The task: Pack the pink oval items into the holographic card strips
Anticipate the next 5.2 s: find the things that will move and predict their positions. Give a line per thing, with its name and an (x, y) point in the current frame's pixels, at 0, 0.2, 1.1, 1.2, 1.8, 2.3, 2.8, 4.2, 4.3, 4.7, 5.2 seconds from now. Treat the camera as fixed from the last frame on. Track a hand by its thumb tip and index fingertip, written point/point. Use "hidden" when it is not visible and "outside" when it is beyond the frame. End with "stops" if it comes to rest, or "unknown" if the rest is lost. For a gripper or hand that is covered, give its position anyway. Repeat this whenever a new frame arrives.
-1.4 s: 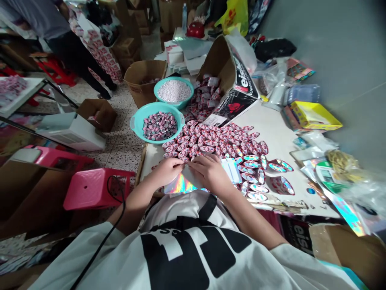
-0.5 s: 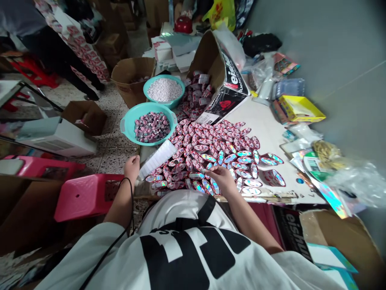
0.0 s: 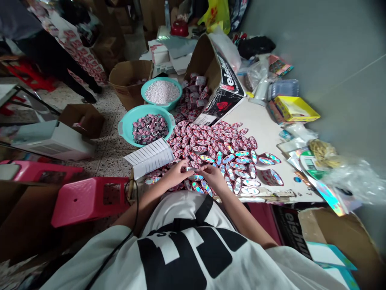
holographic sticker sheet: (150, 157) (150, 157) (150, 157) (150, 157) (150, 157) (150, 157) (150, 157) (151, 158) (152, 158) (153, 161) (158, 166)
small holographic sticker: (197, 168) (193, 168) (187, 165) (188, 165) (188, 164) (188, 165) hidden hidden hidden hidden hidden
left hand: (191, 171)/(190, 160) (189, 170)/(190, 171) (189, 172)/(186, 169) (189, 172)/(186, 170) (191, 171)/(189, 171) (189, 176)/(191, 173) (187, 178)/(186, 176) (144, 158)/(139, 151) (143, 158)/(137, 149) (142, 158)/(141, 157) (147, 177)/(151, 181)
right hand: (197, 169)/(200, 172) (195, 167)/(198, 170) (188, 160)/(188, 160) (188, 160)/(188, 160) (188, 159)/(188, 159) (189, 158)/(189, 156) (194, 173)/(188, 167) (189, 168)/(185, 162) stops

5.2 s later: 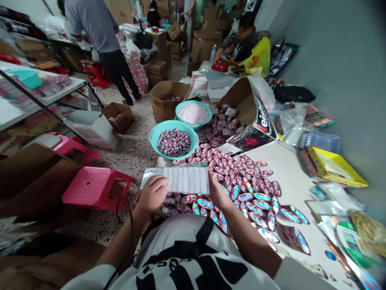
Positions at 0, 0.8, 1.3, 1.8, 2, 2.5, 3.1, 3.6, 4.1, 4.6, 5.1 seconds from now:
holographic sticker sheet: (177, 180) (190, 188) (212, 197) (204, 193) (197, 187) (164, 166) (181, 165) (212, 169) (211, 181) (209, 179) (241, 186)
small holographic sticker: hidden hidden hidden hidden hidden (183, 190) (214, 196) (220, 207) (195, 201) (189, 199) (190, 200)
left hand: (164, 186)/(166, 192) (170, 185)/(166, 186) (190, 189)/(193, 189) (187, 188)/(192, 187) (181, 185)/(183, 185) (149, 174)/(155, 171) (169, 174)/(173, 175) (198, 174)/(200, 175) (193, 205)/(193, 203) (187, 199)/(187, 203) (188, 201)/(188, 203)

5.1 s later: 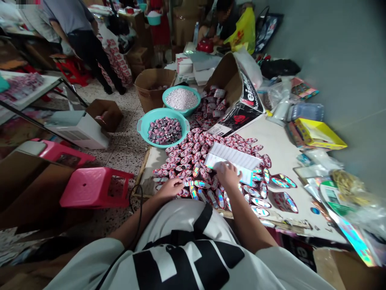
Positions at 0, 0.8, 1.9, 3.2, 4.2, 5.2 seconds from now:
right hand: (219, 167)/(221, 163) (193, 174)/(193, 176) (193, 176)/(193, 178) (190, 178)/(188, 179) (192, 179)/(191, 180) (193, 179)/(192, 181)

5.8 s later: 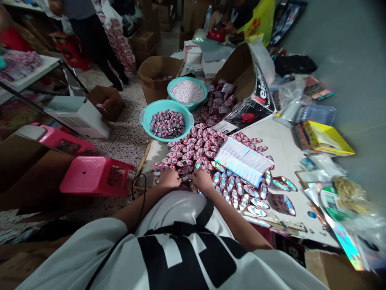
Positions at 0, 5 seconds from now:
holographic sticker sheet: (242, 161) (193, 165)
left hand: (181, 179)/(176, 180) (174, 149)/(181, 152)
right hand: (194, 174)/(193, 178) (184, 157)/(177, 149)

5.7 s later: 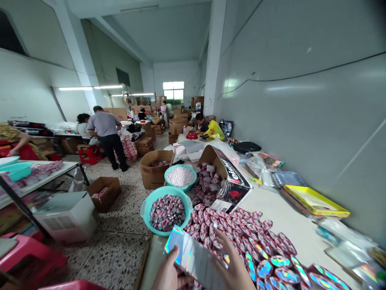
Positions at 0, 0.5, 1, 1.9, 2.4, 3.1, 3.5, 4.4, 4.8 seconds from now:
holographic sticker sheet: (198, 261) (228, 269) (247, 253) stops
small holographic sticker: hidden hidden (195, 276) outside outside (194, 278) (168, 278) (142, 284) hidden
left hand: (175, 242)/(181, 245) (183, 253)/(180, 246) outside/(172, 259) (191, 278)/(195, 286) outside (191, 278)/(189, 285) (163, 285)/(163, 289) (144, 281)/(139, 289) (134, 272)/(132, 285)
right hand: (212, 253)/(213, 231) (223, 254)/(222, 229) (198, 273)/(200, 274) outside outside (196, 273)/(197, 277) (172, 280)/(175, 284) (202, 253)/(203, 252) (205, 259)/(208, 257)

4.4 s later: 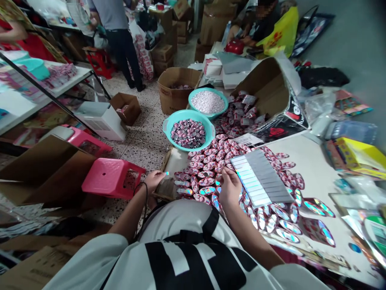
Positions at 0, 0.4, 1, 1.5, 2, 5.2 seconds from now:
left hand: (167, 173)/(164, 175) (159, 166)/(158, 171) unknown
right hand: (222, 169)/(222, 169) (224, 174)/(226, 173) (218, 174)/(219, 174) (215, 174)/(215, 174) (216, 176)/(215, 176) unknown

